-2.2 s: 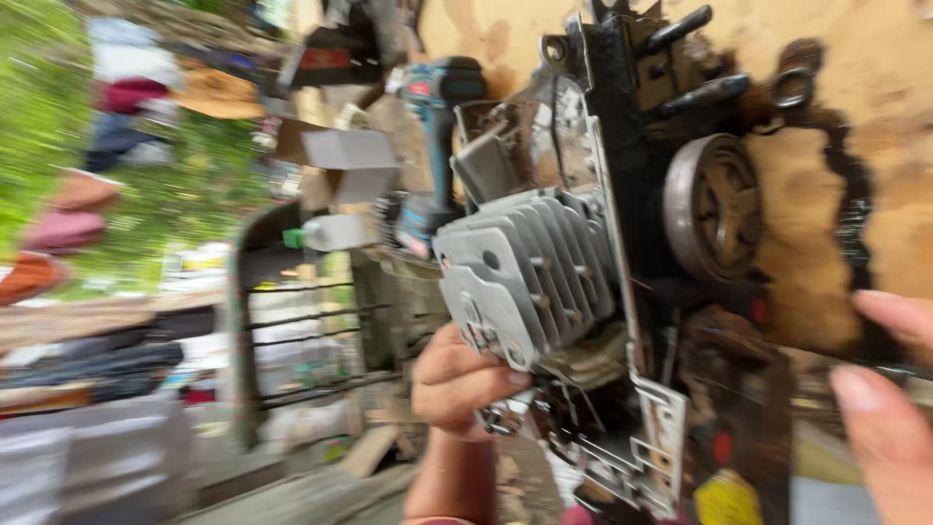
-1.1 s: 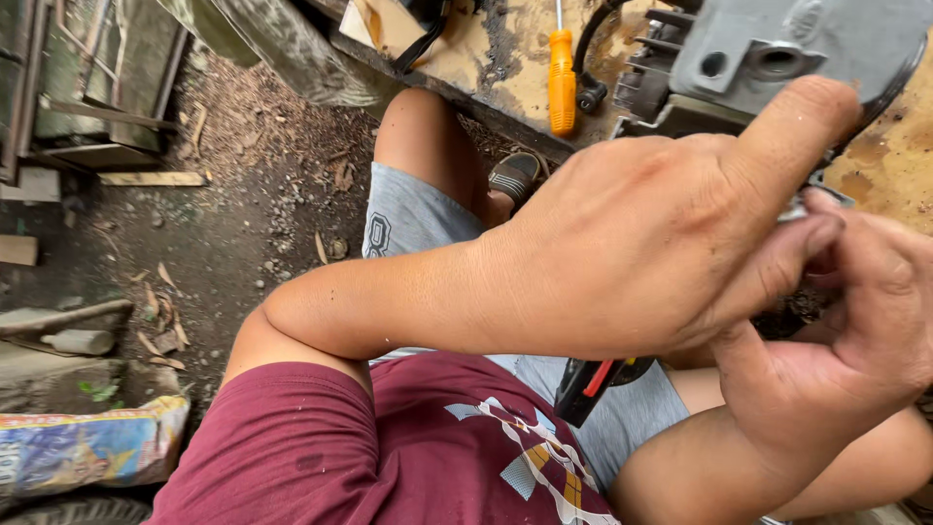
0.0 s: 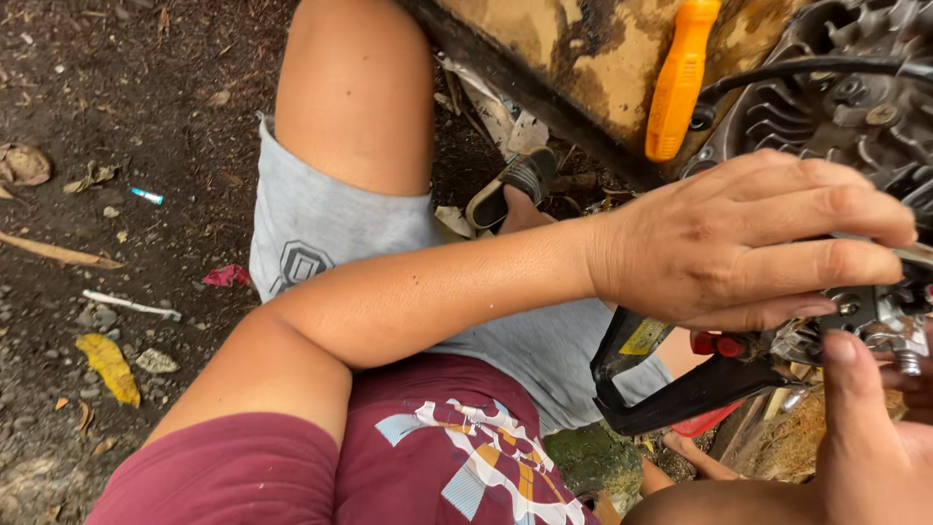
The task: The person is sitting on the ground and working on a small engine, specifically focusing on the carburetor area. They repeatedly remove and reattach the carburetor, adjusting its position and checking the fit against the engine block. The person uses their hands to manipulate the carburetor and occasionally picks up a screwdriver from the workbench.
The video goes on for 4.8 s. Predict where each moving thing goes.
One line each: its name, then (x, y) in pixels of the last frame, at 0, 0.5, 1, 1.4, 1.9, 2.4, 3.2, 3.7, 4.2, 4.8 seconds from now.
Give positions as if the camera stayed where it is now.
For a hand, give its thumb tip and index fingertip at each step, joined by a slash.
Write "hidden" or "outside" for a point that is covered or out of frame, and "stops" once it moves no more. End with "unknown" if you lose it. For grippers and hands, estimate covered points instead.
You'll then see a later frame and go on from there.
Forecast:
small silver metal carburetor: (863, 311) (892, 326) (896, 328) (900, 345) (900, 356) (905, 365) (902, 377) (901, 396) (906, 379) (876, 381)
left hand: (801, 296)/(886, 273) (786, 292)/(863, 255) (788, 288)/(847, 250) (781, 290)/(861, 254) (788, 286)/(848, 272) (787, 286)/(841, 278) (772, 283)/(837, 270) (782, 280)/(837, 268) (774, 284)/(819, 276) (768, 275)/(820, 275)
right hand: (842, 340)/(869, 328) (921, 348)/outside outside (926, 364)/outside (912, 372)/outside (880, 376)/outside (915, 403)/outside (857, 404)/(927, 401) (853, 398)/(913, 387) (890, 399)/(913, 386)

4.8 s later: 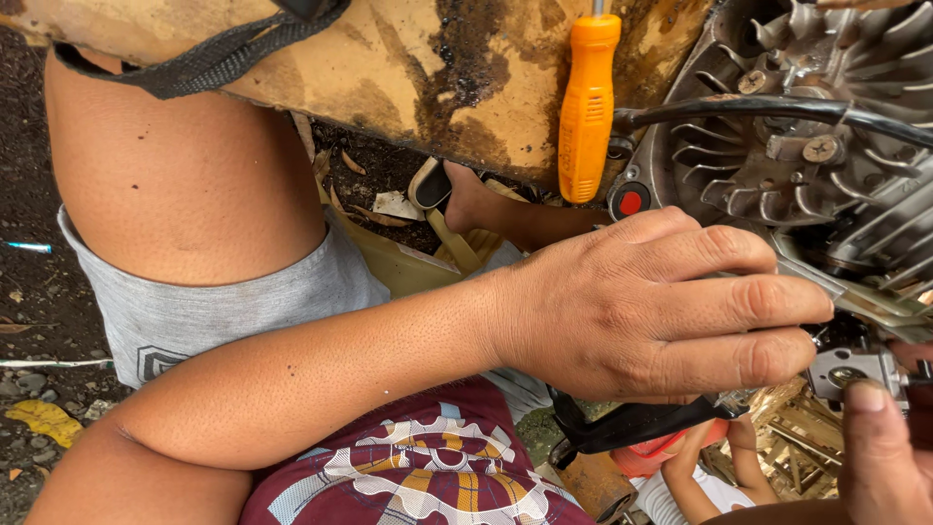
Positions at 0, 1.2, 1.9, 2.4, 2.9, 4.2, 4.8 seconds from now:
small silver metal carburetor: (853, 376) (813, 351) (852, 331) (878, 317) (920, 308) (900, 343) outside
left hand: (731, 351)/(790, 353) (699, 347)/(785, 325) (702, 342)/(793, 325) (837, 387)/outside (806, 352)/(826, 348) (865, 402)/outside (872, 414)/outside
right hand: (868, 399)/(890, 377) (784, 368)/(836, 319) (807, 330)/(862, 348) (819, 313)/(882, 354) (883, 308)/(904, 339) (872, 343)/(863, 305) (835, 322)/(883, 275)

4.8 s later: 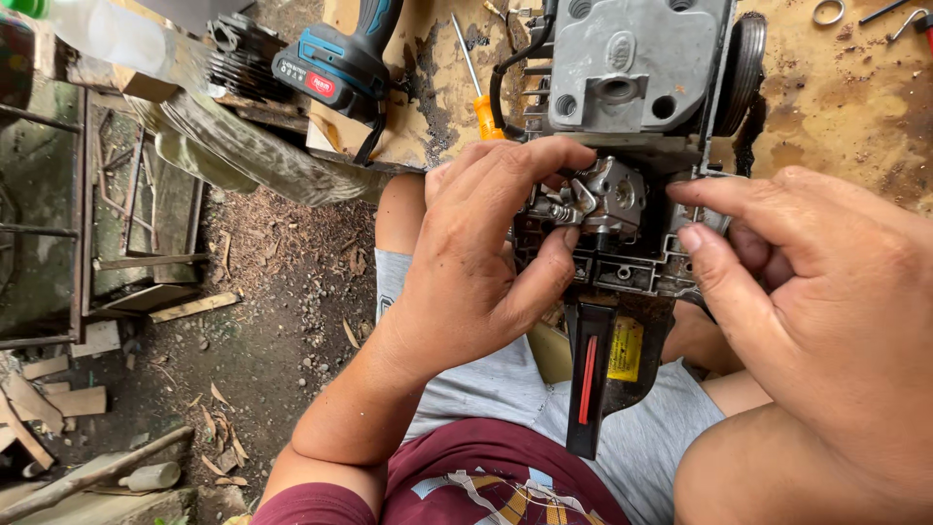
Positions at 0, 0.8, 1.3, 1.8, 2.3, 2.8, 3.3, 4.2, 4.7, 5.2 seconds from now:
small silver metal carburetor: (605, 200) (630, 209) (636, 193) (637, 196) (626, 199) (633, 199) (642, 213) (631, 220) (621, 218) (630, 226)
left hand: (562, 240)/(575, 163) (567, 242)/(653, 160) (641, 223)/(631, 148) (608, 227)/(630, 166) (601, 230)/(609, 182) (604, 240)/(622, 190) (604, 263)/(624, 229) (581, 258)/(563, 219) (573, 249)/(562, 200) (572, 254)/(562, 238)
right hand: (689, 235)/(685, 180) (654, 228)/(675, 200) (665, 227)/(684, 188) (665, 238)/(683, 192) (669, 237)/(679, 192) (668, 230)/(688, 188) (667, 242)/(686, 190) (679, 264)/(703, 222) (671, 268)/(695, 213) (668, 281)/(696, 219)

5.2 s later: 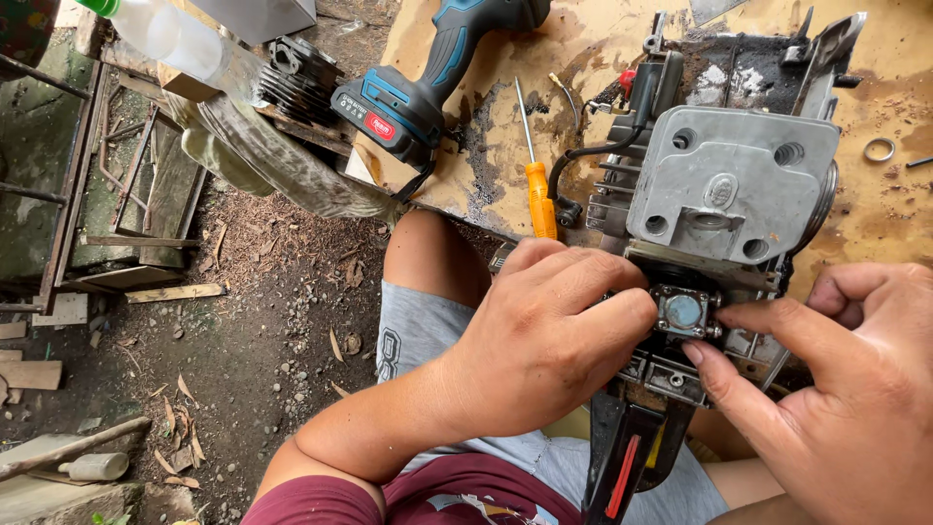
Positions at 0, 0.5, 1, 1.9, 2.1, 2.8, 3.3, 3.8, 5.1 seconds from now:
small silver metal carburetor: (681, 312) (683, 326) (695, 369) (707, 417) (708, 424) (688, 383) (692, 363) (699, 382) (698, 347)
left hand: (629, 336)/(628, 326) (636, 335)/(651, 281) (632, 357)/(663, 310) (623, 361)/(641, 345) (619, 352)/(628, 358) (620, 368)/(628, 329) (619, 357)/(621, 324) (616, 376)/(628, 346) (638, 346)/(643, 315)
right hand: (702, 359)/(739, 310) (715, 382)/(750, 332) (739, 417)/(746, 363) (779, 487)/(803, 444) (792, 515)/(824, 477) (720, 418)/(782, 397) (707, 405)/(774, 382) (738, 446)/(788, 402) (717, 397)/(769, 366)

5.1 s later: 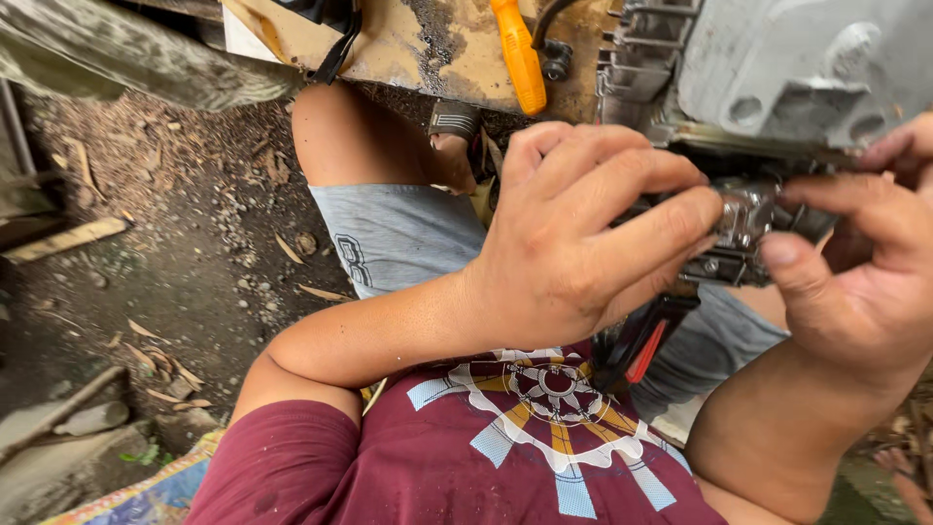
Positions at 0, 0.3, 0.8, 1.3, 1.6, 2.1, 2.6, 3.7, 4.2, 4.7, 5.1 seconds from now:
small silver metal carburetor: (744, 214) (728, 193) (712, 181) (704, 180) (726, 171) (733, 181) (786, 231) (778, 226) (666, 217) (650, 215) (671, 213)
left hand: (694, 238)/(712, 201) (702, 232)/(723, 202) (680, 204)/(704, 173) (679, 224)/(721, 161) (716, 219)/(764, 159) (726, 208)/(761, 169) (741, 243)/(801, 221) (681, 233)/(800, 204) (611, 242)/(656, 208) (629, 255)/(632, 184) (664, 260)/(650, 176)
right hand: (751, 259)/(791, 208) (745, 219)/(760, 177) (714, 217)/(752, 176) (730, 215)/(755, 194) (727, 212)/(757, 174) (731, 210)/(758, 172) (772, 214)/(777, 180) (819, 214)/(838, 187) (792, 212)/(760, 183) (724, 256)/(753, 196) (696, 252)/(744, 188)

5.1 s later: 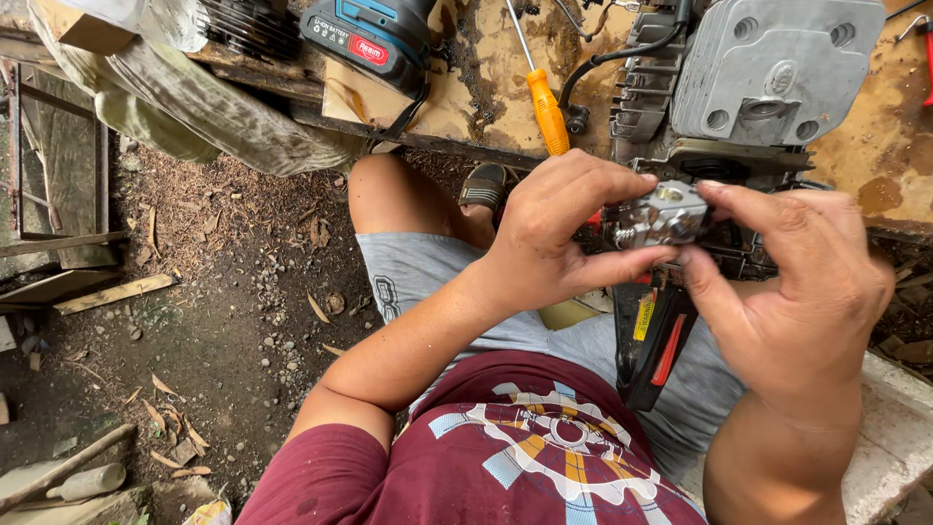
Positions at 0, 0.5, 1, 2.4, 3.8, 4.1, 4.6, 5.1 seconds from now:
small silver metal carburetor: (662, 217) (709, 197) (716, 199) (740, 234) (726, 211) (729, 216) (721, 219) (720, 218)
left hand: (660, 257)/(644, 184) (689, 208)/(673, 186) (695, 195)/(687, 182) (663, 265)/(700, 215) (674, 246)/(692, 202) (669, 246)/(690, 205) (673, 240)/(686, 188) (680, 232)/(687, 187)
right hand: (685, 254)/(714, 194) (740, 247)/(759, 208) (721, 236)/(766, 204) (740, 246)/(795, 263) (741, 244)/(780, 235) (743, 247)/(778, 221) (733, 249)/(776, 228) (729, 253)/(772, 223)

